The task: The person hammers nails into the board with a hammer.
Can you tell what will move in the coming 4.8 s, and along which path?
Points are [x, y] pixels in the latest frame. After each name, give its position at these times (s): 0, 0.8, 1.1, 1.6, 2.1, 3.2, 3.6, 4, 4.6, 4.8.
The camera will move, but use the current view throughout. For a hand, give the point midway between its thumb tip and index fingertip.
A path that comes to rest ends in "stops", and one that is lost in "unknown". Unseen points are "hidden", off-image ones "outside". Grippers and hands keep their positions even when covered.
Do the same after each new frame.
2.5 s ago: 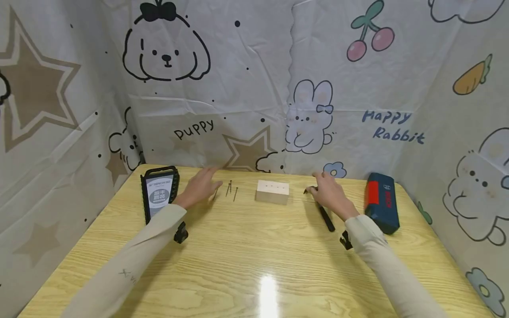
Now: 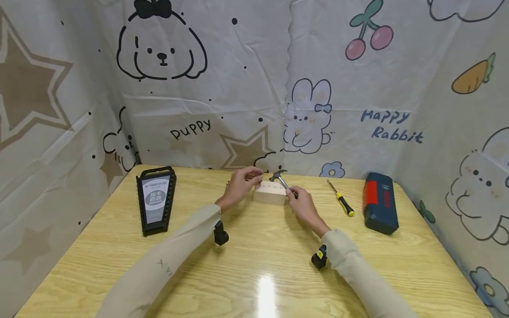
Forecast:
claw hammer with black grip: [286, 185] [298, 177] [300, 177] [301, 175] [306, 174] [304, 170] [302, 178] [302, 177] [305, 164] [303, 168]
thin metal nail: [263, 173] [265, 178] [272, 179] [281, 179] stops
left hand: [262, 175] [266, 175] [271, 175] [281, 177] stops
right hand: [285, 192] [297, 183] [299, 182] [300, 179] [305, 178] [303, 172] [302, 183] [302, 180] [305, 166] [303, 173]

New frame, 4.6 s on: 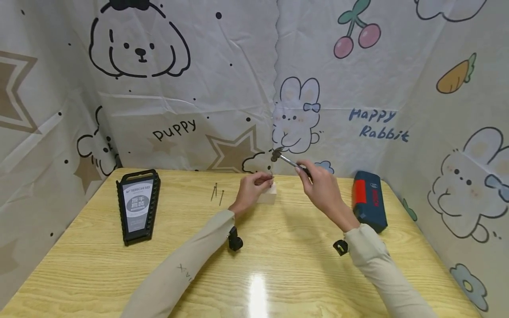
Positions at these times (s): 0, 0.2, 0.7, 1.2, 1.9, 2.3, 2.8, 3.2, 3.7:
claw hammer with black grip: [294, 165] [292, 169] [291, 177] [295, 178] [293, 177] [291, 172] [289, 178] [288, 179] [293, 178]
right hand: [294, 167] [293, 174] [293, 180] [296, 183] [293, 182] [292, 176] [291, 180] stops

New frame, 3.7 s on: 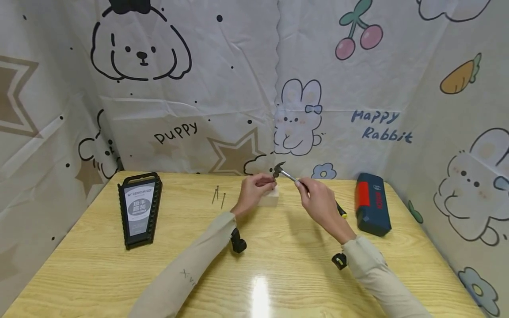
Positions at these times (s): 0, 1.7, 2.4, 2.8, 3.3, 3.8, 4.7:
claw hammer with black grip: [295, 180] [291, 178] [291, 180] [291, 180] [297, 170] [293, 173] [297, 180]

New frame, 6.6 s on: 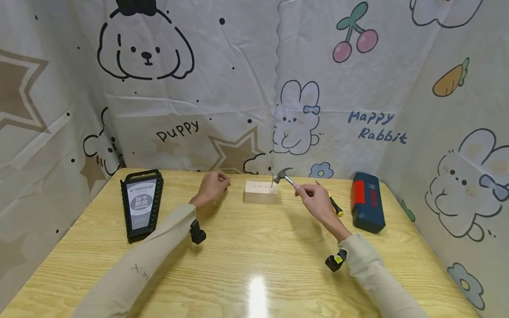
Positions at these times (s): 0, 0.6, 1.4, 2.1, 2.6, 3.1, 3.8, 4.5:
claw hammer with black grip: [293, 185] [294, 179] [292, 180] [287, 176] [292, 163] [290, 164] [286, 179] [285, 177]
thin metal nail: [228, 180] [257, 180] [266, 181] stops
left hand: [230, 180] [257, 172] [268, 176] stops
right hand: [293, 189] [292, 183] [291, 184] [286, 180] [290, 167] [288, 172] [286, 183] [285, 183]

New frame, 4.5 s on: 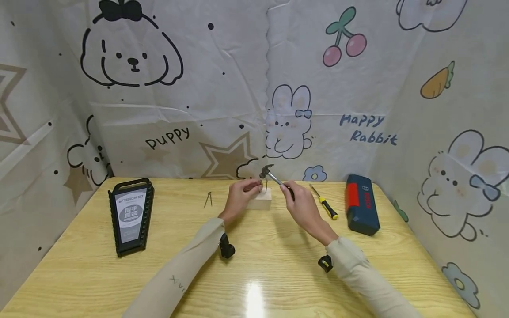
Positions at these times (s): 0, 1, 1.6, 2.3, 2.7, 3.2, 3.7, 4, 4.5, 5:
claw hammer with black grip: [279, 182] [275, 176] [274, 183] [276, 181] [275, 181] [274, 177] [274, 182] [285, 175] [289, 176] [291, 183]
left hand: [262, 184] [257, 182] [257, 183] [257, 183] [258, 183] [258, 183] [259, 183] [257, 183] [255, 181] [212, 192]
right hand: [279, 188] [276, 183] [275, 187] [277, 184] [276, 185] [276, 180] [276, 183] [284, 179] [288, 181] [290, 187]

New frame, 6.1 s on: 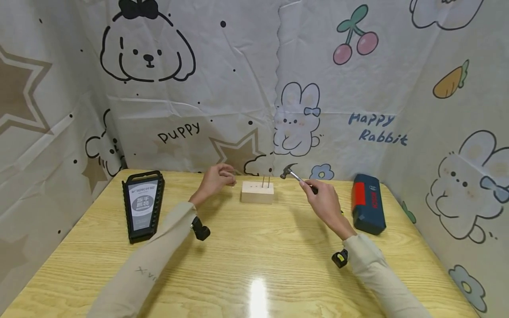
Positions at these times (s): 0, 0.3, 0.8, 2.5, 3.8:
claw hammer with black grip: [301, 181] [296, 180] [296, 180] hidden [279, 165]
thin metal nail: [235, 177] [254, 175] [258, 180] stops
left hand: [235, 175] [251, 174] [259, 178] stops

